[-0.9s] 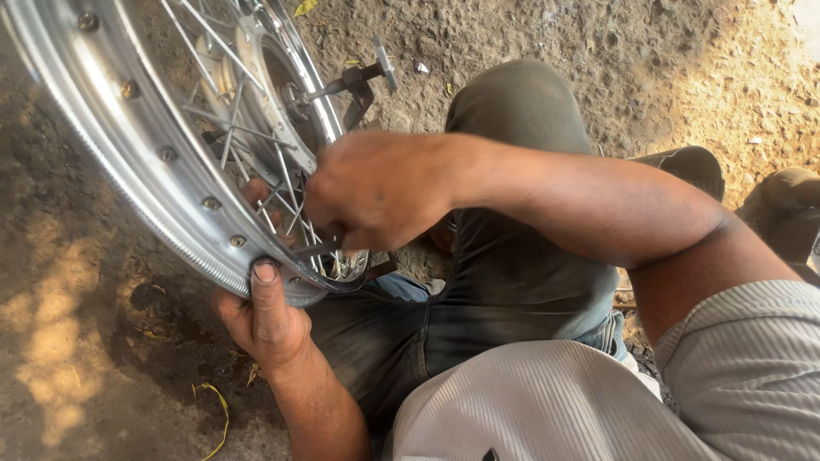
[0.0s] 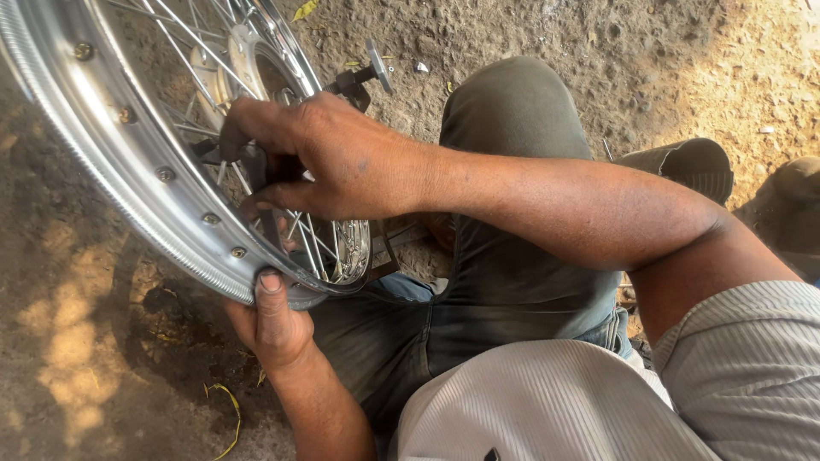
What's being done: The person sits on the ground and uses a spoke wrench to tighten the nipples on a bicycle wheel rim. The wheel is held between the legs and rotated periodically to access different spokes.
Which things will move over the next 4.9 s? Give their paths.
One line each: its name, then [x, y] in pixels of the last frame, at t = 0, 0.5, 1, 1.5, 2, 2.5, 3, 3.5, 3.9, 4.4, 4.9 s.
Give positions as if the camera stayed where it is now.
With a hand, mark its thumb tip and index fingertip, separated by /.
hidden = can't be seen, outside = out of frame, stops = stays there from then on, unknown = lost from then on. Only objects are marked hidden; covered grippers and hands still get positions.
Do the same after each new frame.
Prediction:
small dark spoke wrench: [263, 205] [255, 197] [303, 240] [323, 230] [304, 220] [283, 210] [288, 216] [292, 222] [285, 228] [295, 242] [303, 240]
left hand: [268, 281]/[254, 232] [258, 274]/[250, 231] [244, 256]/[246, 222] [264, 278]/[245, 249] [267, 279]/[255, 245] [266, 280]/[256, 257] [248, 275]/[247, 257] [257, 283]/[255, 259] [245, 268]/[239, 247] [274, 295]/[260, 259] [278, 285]/[273, 241]
right hand: [245, 207]/[221, 154] [241, 210]/[213, 131] [329, 256]/[397, 215] [331, 247]/[329, 239] [322, 250]/[336, 226] [268, 245]/[253, 207] [315, 228]/[335, 221] [310, 241]/[276, 203] [300, 223]/[309, 188] [305, 253]/[316, 231] [321, 239]/[347, 227]

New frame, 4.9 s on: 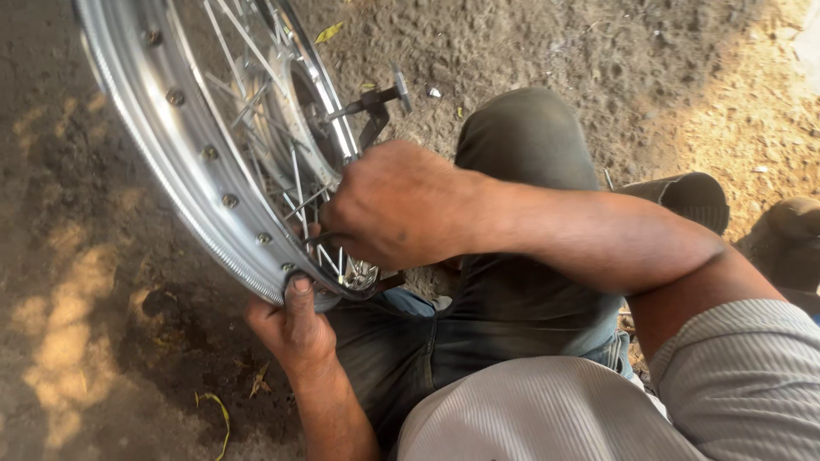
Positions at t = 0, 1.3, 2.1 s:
small dark spoke wrench: [325, 238] [341, 250] [340, 255]
left hand: [300, 279]/[294, 239] [300, 283]/[291, 263] [306, 280]/[292, 257]
right hand: [343, 238]/[367, 229] [364, 257]/[368, 238] [367, 260]/[370, 241]

